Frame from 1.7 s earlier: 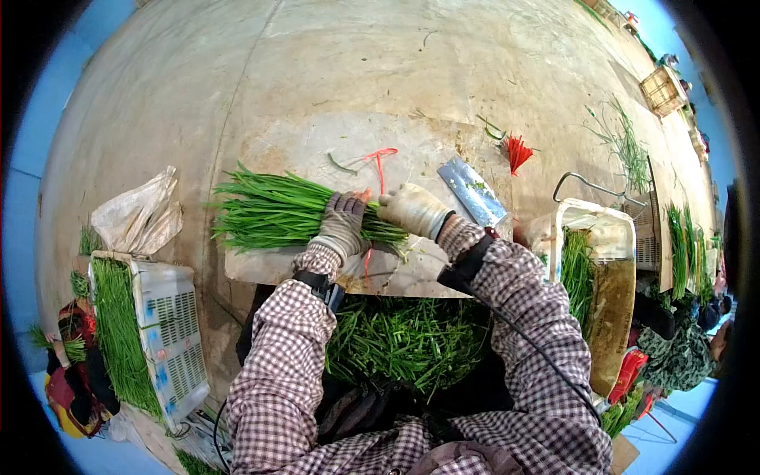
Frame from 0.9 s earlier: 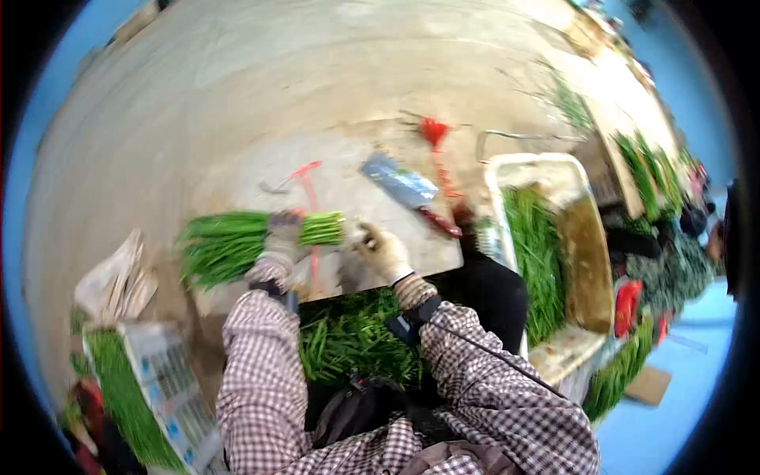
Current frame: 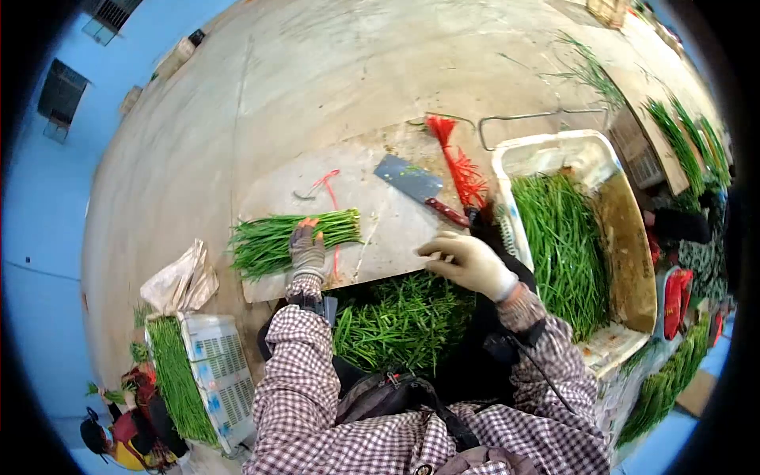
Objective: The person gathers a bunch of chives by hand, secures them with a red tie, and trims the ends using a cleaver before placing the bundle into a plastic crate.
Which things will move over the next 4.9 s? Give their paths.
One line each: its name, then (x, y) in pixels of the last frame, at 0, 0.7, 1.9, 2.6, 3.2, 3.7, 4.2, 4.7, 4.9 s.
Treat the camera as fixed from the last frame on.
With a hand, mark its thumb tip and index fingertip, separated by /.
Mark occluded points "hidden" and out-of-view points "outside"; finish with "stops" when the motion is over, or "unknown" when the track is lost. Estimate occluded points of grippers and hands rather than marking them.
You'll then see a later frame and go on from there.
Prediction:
left hand: (319, 233)/(314, 216) (327, 218)/(325, 214) (327, 245)/(324, 235) (327, 245)/(325, 235) (328, 243)/(325, 229) (335, 235)/(326, 210) (425, 226)/(425, 211) (453, 228)/(452, 214) (466, 225)/(466, 211)
right hand: (431, 264)/(426, 251) (339, 220)/(334, 216) (335, 221)/(332, 214) (328, 223)/(327, 216) (397, 307)/(384, 285) (568, 222)/(577, 209) (505, 202)/(516, 193) (497, 206)/(506, 187) (506, 203)/(512, 186)

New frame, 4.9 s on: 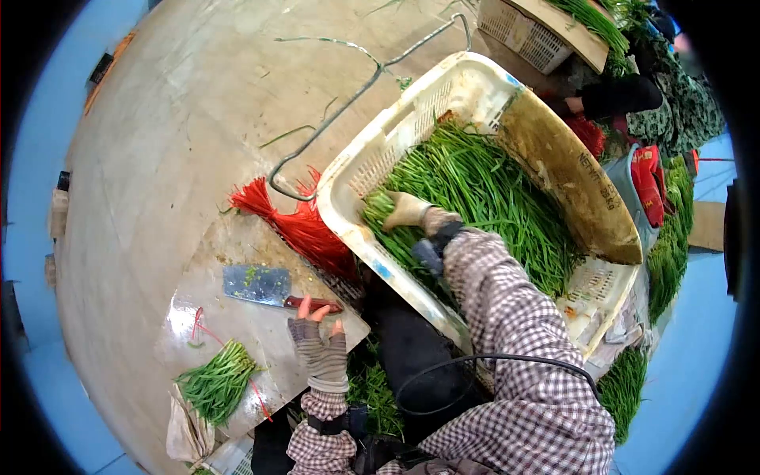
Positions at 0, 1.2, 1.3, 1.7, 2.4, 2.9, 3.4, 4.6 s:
large bunch of green chives: (389, 218) (461, 235) (459, 240) (451, 247) (455, 250) (492, 262) (494, 264) (503, 256)
left hand: (337, 322)/(326, 308) (437, 250)/(426, 216) (433, 252)/(427, 219) (421, 254)/(429, 230) (434, 250)/(434, 215) (404, 224)/(385, 189) (454, 274)/(424, 228) (484, 251)/(464, 232)
right hand: (385, 225)/(384, 190) (477, 256)/(482, 211) (478, 266)/(482, 227) (452, 271)/(465, 230) (452, 268)/(462, 223) (499, 268)/(514, 248) (498, 264)/(511, 246) (500, 263)/(516, 231)

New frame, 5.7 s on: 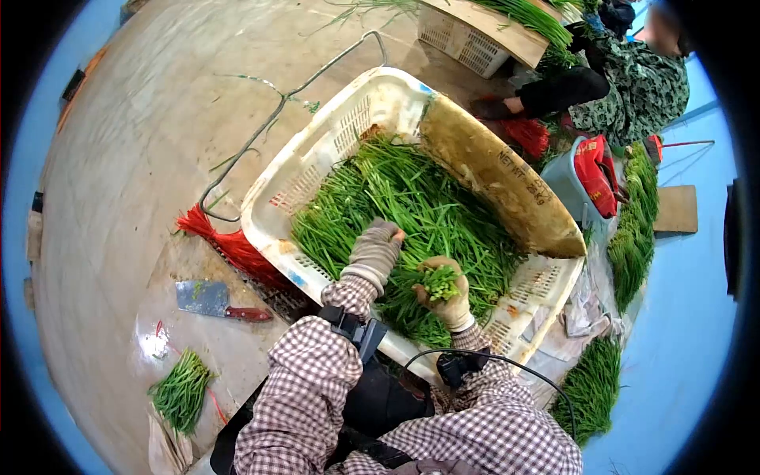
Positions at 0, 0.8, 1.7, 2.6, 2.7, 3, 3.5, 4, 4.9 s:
large bunch of green chives: (432, 285) (455, 307) (187, 365) (212, 340) (237, 315) (216, 328) (208, 335) (211, 340) (211, 345)
left hand: (401, 232)/(397, 227) (278, 341)/(280, 332) (200, 394)/(214, 379) (241, 386)/(253, 376) (269, 370)/(280, 361) (249, 385)/(257, 376) (238, 389)/(251, 376) (237, 386)/(252, 371) (232, 378)/(240, 362)
right hand: (417, 282)/(428, 259) (463, 311)/(500, 279) (245, 421)/(215, 426) (191, 291)/(201, 275) (187, 257)/(192, 249) (180, 272)/(177, 253) (152, 223)/(152, 217) (180, 187)/(184, 181) (251, 405)/(229, 387)

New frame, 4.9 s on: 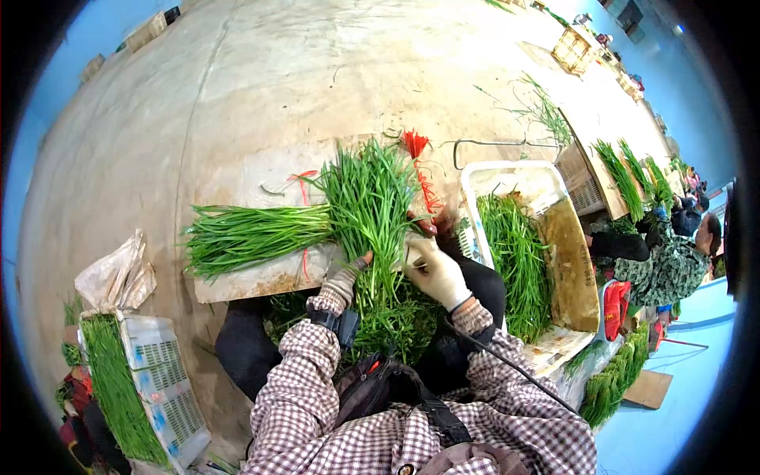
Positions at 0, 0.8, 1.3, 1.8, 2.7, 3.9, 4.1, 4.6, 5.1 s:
large bunch of green chives: (370, 216) (381, 204) (402, 149) (389, 189) (368, 192) (299, 211) (231, 204) (121, 289) (154, 237)
left hand: (369, 250)/(366, 250) (384, 225)/(366, 231) (403, 221)/(396, 184) (338, 229)/(366, 225) (343, 219)/(364, 210) (292, 211)/(307, 199) (215, 206)/(225, 188) (47, 289)/(43, 219) (71, 212)/(91, 186)
right hand: (407, 269)/(405, 243) (379, 235)/(374, 232) (400, 231)/(406, 192) (398, 229)/(385, 215) (481, 228)/(484, 211) unknown

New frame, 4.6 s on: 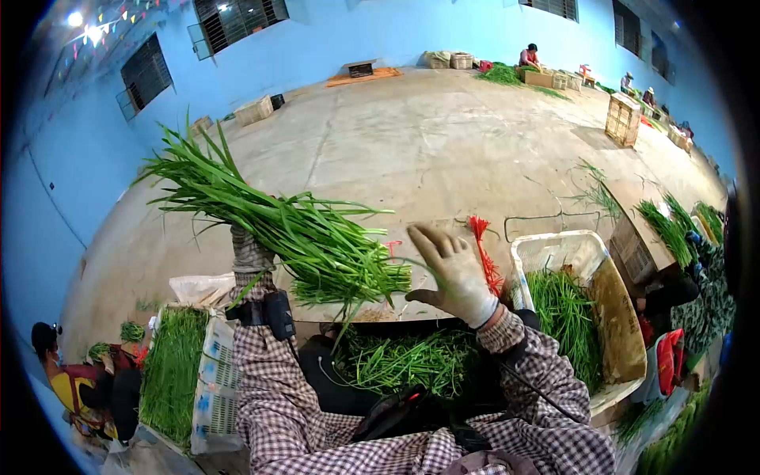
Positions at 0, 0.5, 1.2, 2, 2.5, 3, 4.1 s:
large bunch of green chives: (285, 228) (298, 229) (301, 225) (304, 240) (304, 293) (323, 290) (316, 295)
left hand: (243, 204)/(252, 179) (254, 193)/(269, 188) (267, 184)/(279, 182) (244, 212)/(258, 203) (238, 254)/(245, 235) (270, 254)/(284, 230) (271, 256)/(283, 252)
right hand: (410, 294)/(408, 234) (433, 367)/(428, 364) (422, 350)/(420, 346) (441, 341)/(436, 314) (414, 305)/(408, 301) (406, 283)/(398, 262) (398, 325)/(386, 309)

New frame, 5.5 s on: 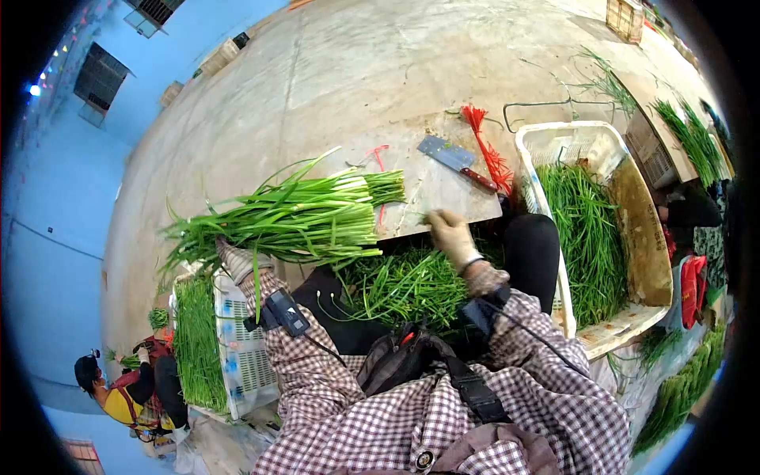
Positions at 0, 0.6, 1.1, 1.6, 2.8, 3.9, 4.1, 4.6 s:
large bunch of green chives: (285, 223) (289, 221) (283, 222) (304, 215) (284, 274) (272, 293) stops
left hand: (217, 220)/(230, 207) (222, 234)/(233, 216) (215, 233)/(226, 216) (221, 227)/(232, 213) (210, 268)/(211, 239) (210, 305)/(191, 267) (212, 309)/(193, 272) (214, 304)/(199, 277)
right hand: (428, 212)/(421, 221) (437, 222)/(427, 227) (413, 256)/(413, 246) (366, 251)/(349, 236) (459, 244)/(455, 244) (389, 261)/(381, 256) (424, 257)/(416, 257) (383, 259)/(381, 262)

